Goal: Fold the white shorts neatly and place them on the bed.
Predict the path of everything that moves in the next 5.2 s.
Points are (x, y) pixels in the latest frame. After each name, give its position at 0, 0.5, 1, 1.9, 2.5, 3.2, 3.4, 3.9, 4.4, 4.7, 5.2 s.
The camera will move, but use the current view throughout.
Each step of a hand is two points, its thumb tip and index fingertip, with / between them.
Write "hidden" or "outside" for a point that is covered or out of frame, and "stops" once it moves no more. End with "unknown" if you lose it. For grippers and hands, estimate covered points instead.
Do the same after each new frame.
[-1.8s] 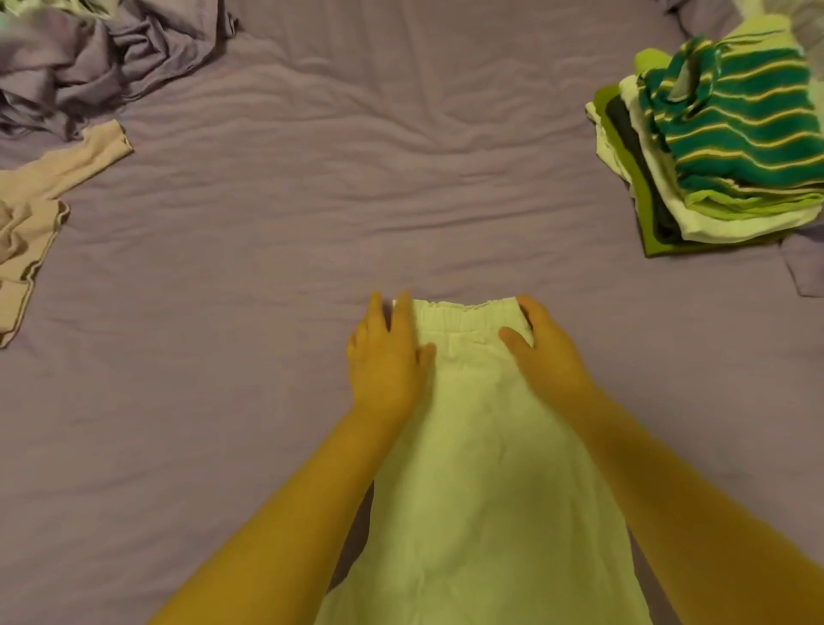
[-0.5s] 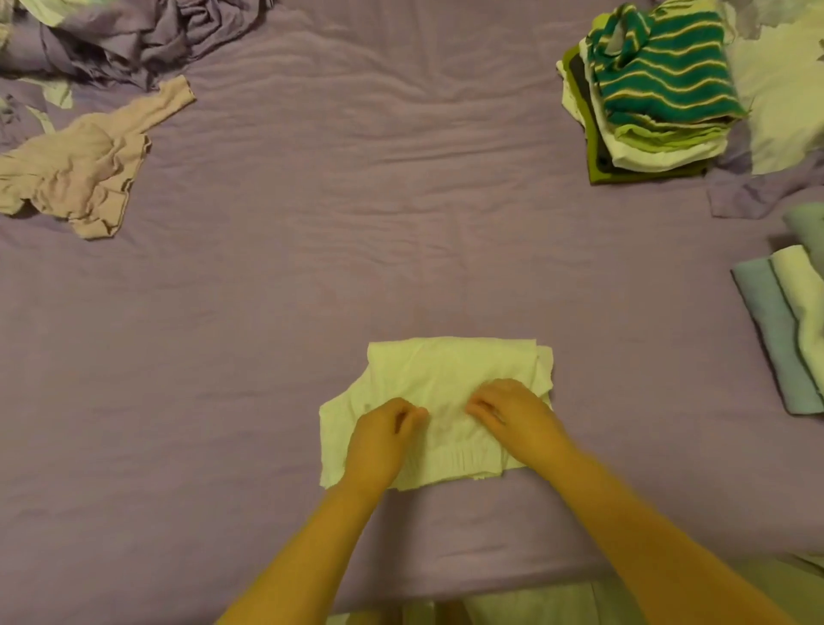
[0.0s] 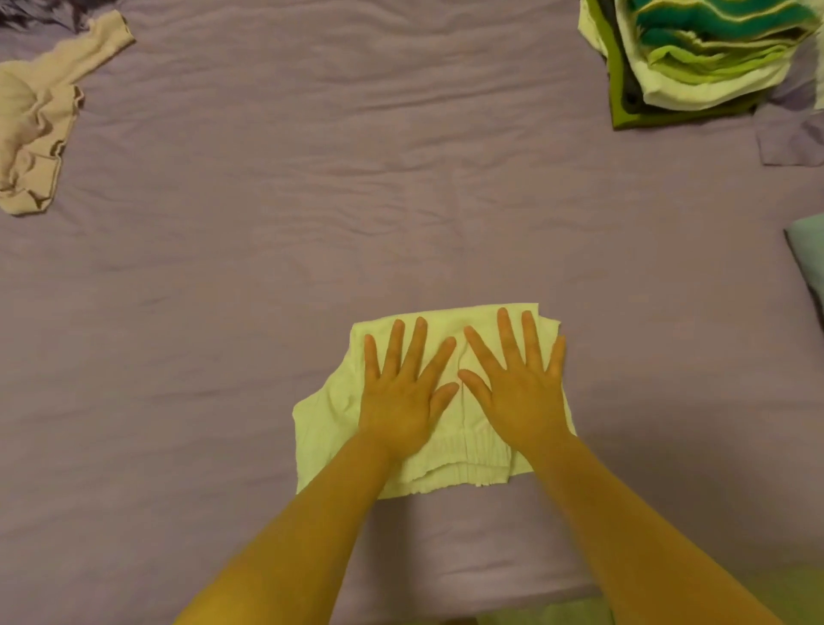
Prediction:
white shorts: (444, 399) (435, 395) (445, 390) hidden hidden outside outside outside outside outside hidden
left hand: (452, 382)/(441, 334) (413, 370)/(349, 325) (396, 352)/(384, 352) outside outside outside outside outside outside outside outside
right hand: (464, 370)/(477, 325) (492, 362)/(558, 323) (513, 348)/(570, 328) outside unknown

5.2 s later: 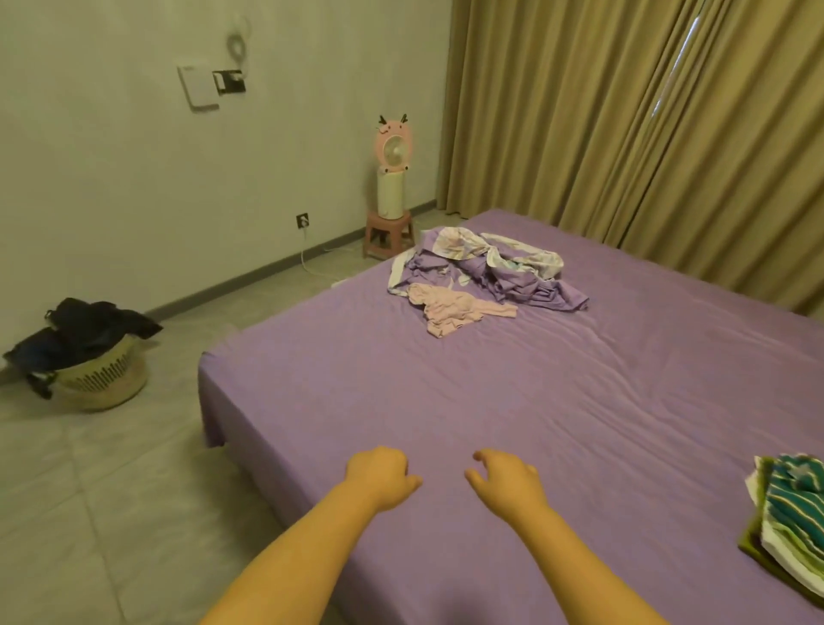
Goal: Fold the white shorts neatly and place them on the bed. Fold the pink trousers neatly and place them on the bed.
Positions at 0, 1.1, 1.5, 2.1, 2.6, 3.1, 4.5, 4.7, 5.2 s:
pink trousers: (451, 308) (451, 308) (451, 308) (448, 318) (443, 293) (436, 267) (603, 311) (658, 310) (688, 306)
left hand: (418, 475)/(396, 477) (385, 294)/(379, 297) (412, 289)/(408, 292) (435, 319)/(445, 314) (436, 265)/(440, 264) (420, 163)/(420, 170) (615, 111)/(586, 128) (690, 54)/(670, 87) (776, 38)/(754, 93)
right hand: (466, 466)/(475, 450) (413, 295)/(423, 299) (432, 295)/(440, 298) (434, 343)/(438, 334) (443, 261)/(441, 263) (426, 213)/(427, 213) (748, 111)/(782, 159) outside outside

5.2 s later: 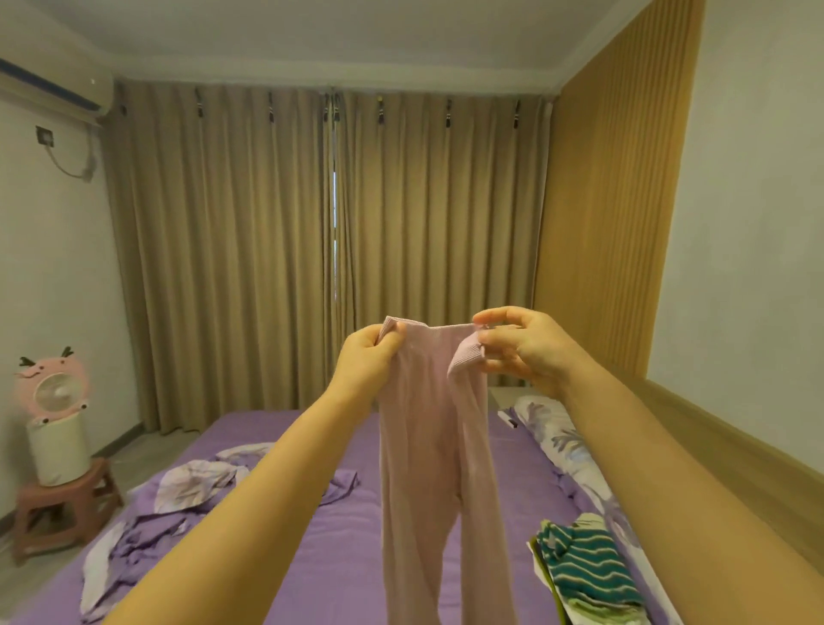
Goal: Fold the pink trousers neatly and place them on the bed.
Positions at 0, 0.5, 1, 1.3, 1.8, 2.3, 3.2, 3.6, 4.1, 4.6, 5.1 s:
pink trousers: (440, 483) (412, 521) (393, 520) (380, 542) (377, 582) (367, 562) (263, 584) (218, 595) (235, 583) (326, 546) (347, 522)
left hand: (403, 323)/(408, 352) (402, 384)/(421, 392) (366, 369)/(381, 381) (327, 419)/(340, 397) (369, 465)/(359, 456) (352, 397)/(343, 388) (236, 405)/(230, 400) (194, 414)/(187, 410) (185, 414)/(176, 410) (268, 375)/(257, 372) (324, 344)/(313, 336)
right hand: (475, 339)/(471, 326) (411, 408)/(402, 389) (408, 431)/(413, 414) (401, 437)/(392, 443) (371, 462)/(360, 443) (400, 540)/(394, 533) (308, 557)/(309, 532) (262, 563)/(270, 552) (276, 561)/(281, 532) (380, 518)/(372, 478) (390, 499)/(385, 465)

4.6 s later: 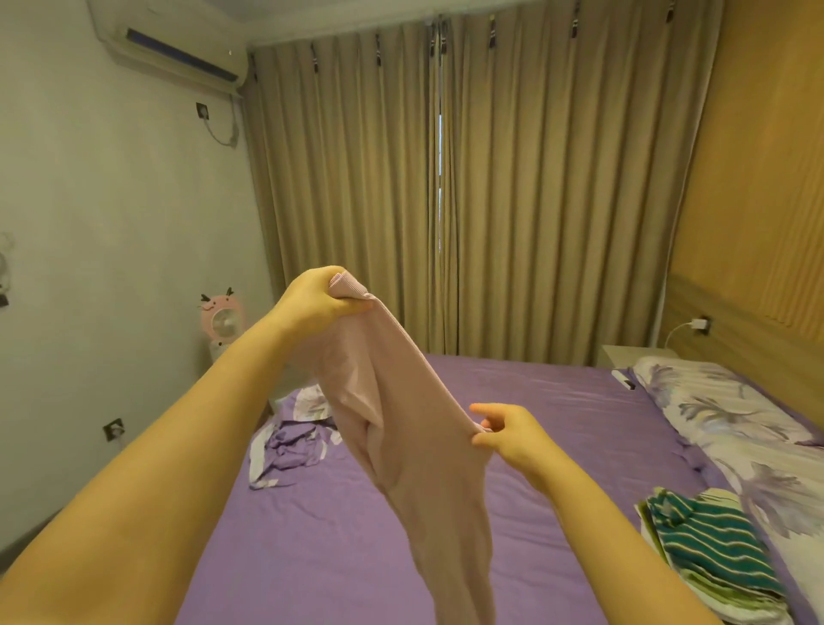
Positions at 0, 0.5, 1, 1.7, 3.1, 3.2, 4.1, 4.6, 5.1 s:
pink trousers: (422, 457) (446, 441) (517, 439) (496, 517) outside outside outside outside outside
left hand: (372, 300)/(363, 297) (422, 270)/(412, 263) (474, 269)/(466, 264) (395, 409)/(397, 434) outside outside outside outside outside
right hand: (473, 442)/(467, 406) (483, 425)/(480, 395) (559, 401)/(550, 396) (520, 445)/(510, 444) outside outside outside outside outside

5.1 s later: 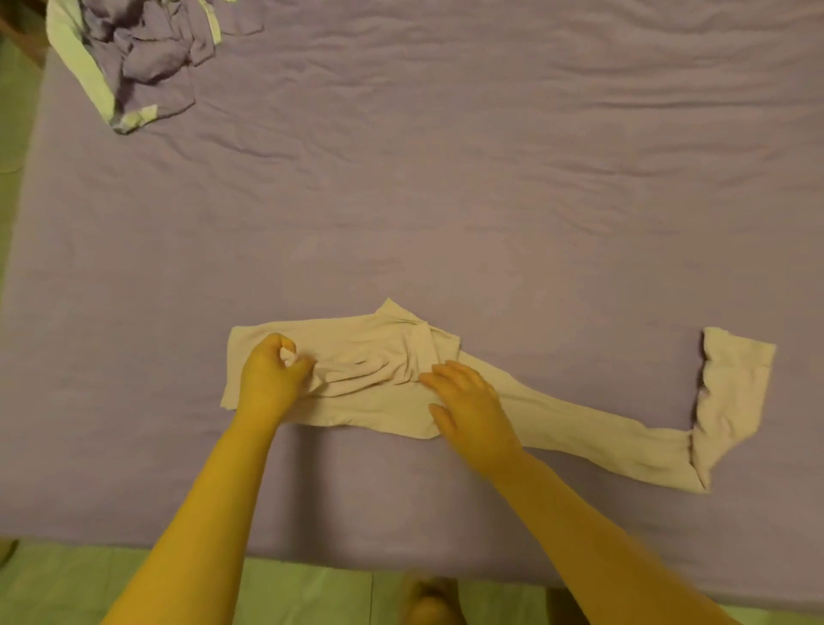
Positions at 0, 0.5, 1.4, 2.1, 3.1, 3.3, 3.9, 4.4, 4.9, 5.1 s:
pink trousers: (444, 387) (471, 393) (484, 388) (538, 383) (588, 381) (598, 386) (620, 390) (569, 389) (557, 388) (572, 390)
left hand: (305, 363)/(295, 360) (490, 352)/(498, 346) (598, 394)/(590, 390) (630, 359)/(635, 353) (779, 376)/(773, 362) (791, 375)/(789, 338) (758, 431)/(774, 410) (680, 418)/(664, 383) (692, 409)/(704, 375) (705, 413)/(730, 379)
right hand: (433, 398)/(420, 369) (532, 377)/(541, 385) (690, 406)/(685, 359) outside outside outside outside (795, 421)/(786, 379) outside outside

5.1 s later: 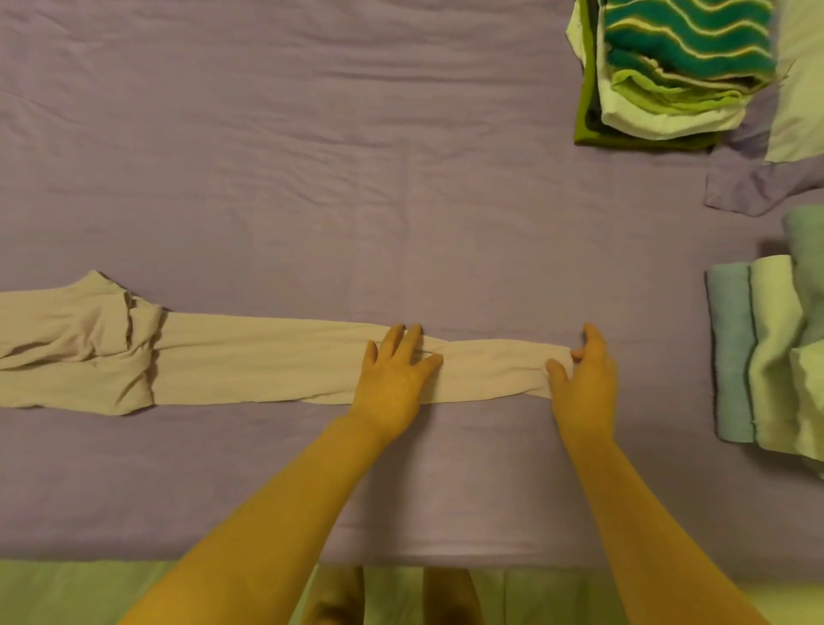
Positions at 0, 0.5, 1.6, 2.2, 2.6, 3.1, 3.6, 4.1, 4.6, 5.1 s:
pink trousers: (257, 358) (278, 362) (280, 357) (251, 358) (267, 354) (233, 361) (224, 354) (200, 351) (178, 357) (163, 358)
left hand: (408, 380)/(437, 346) (433, 370)/(444, 348) (465, 373)/(463, 356) (388, 382)/(349, 315) (254, 360)/(217, 317) (221, 391)/(217, 364) (216, 421)/(216, 396) (55, 367)/(56, 348) (23, 354)/(12, 328) (51, 332)/(52, 302)
right hand: (556, 356)/(585, 322) (563, 385)/(578, 355) (592, 357)/(586, 333) (442, 395)/(465, 336) (344, 391)/(370, 364) (204, 325)/(209, 309) (215, 304)/(215, 297) (200, 374)/(201, 336) (94, 317)/(131, 277) (199, 303)/(187, 294)

